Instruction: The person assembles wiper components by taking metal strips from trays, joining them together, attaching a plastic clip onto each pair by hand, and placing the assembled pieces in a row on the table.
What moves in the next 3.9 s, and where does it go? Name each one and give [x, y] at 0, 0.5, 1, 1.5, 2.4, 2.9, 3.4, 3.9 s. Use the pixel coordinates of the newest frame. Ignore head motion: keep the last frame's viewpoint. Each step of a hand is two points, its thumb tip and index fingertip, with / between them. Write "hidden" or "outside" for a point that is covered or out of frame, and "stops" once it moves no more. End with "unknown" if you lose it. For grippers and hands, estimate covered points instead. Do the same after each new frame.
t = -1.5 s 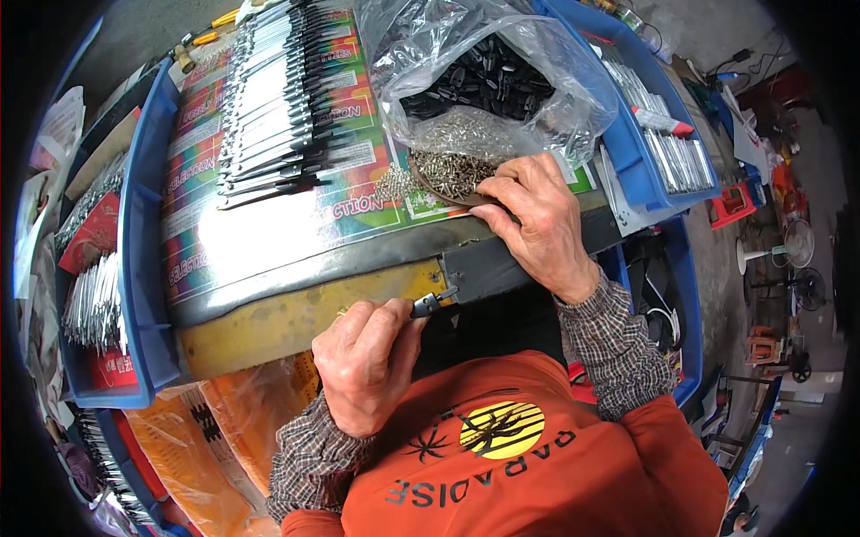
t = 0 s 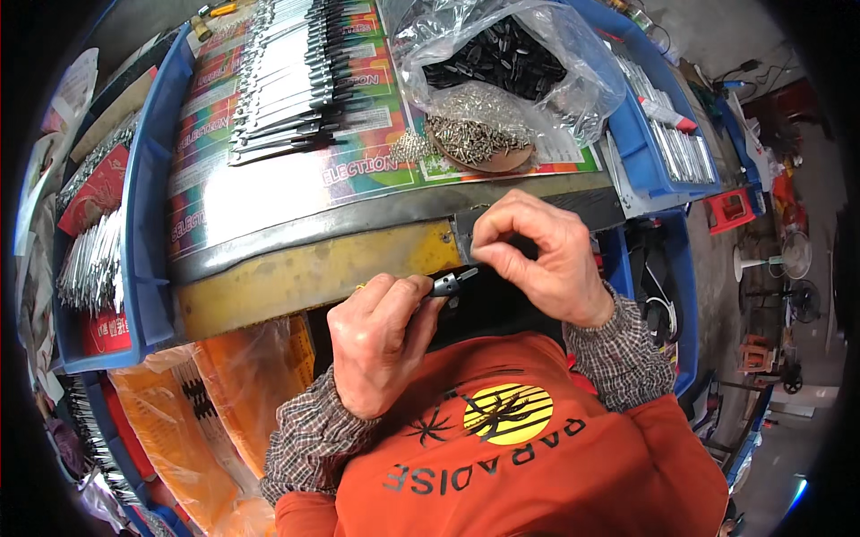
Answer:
metal wiper strip with black plastic clip: [446, 285] [451, 291] [452, 292] [450, 291] [461, 291] [456, 277] [442, 267] hidden
left hand: [428, 301]/[424, 289] [438, 309]/[437, 292] [441, 306]/[440, 292] [438, 306]/[440, 290] [439, 304]/[449, 284] [433, 294]/[438, 277] [420, 284]/[423, 266] unknown
right hand: [481, 251]/[489, 244] [466, 281]/[471, 274] [463, 281]/[467, 271] [460, 288]/[463, 275] [466, 279]/[458, 284] [502, 202]/[508, 182] [500, 179]/[513, 151] [500, 175]/[505, 165]

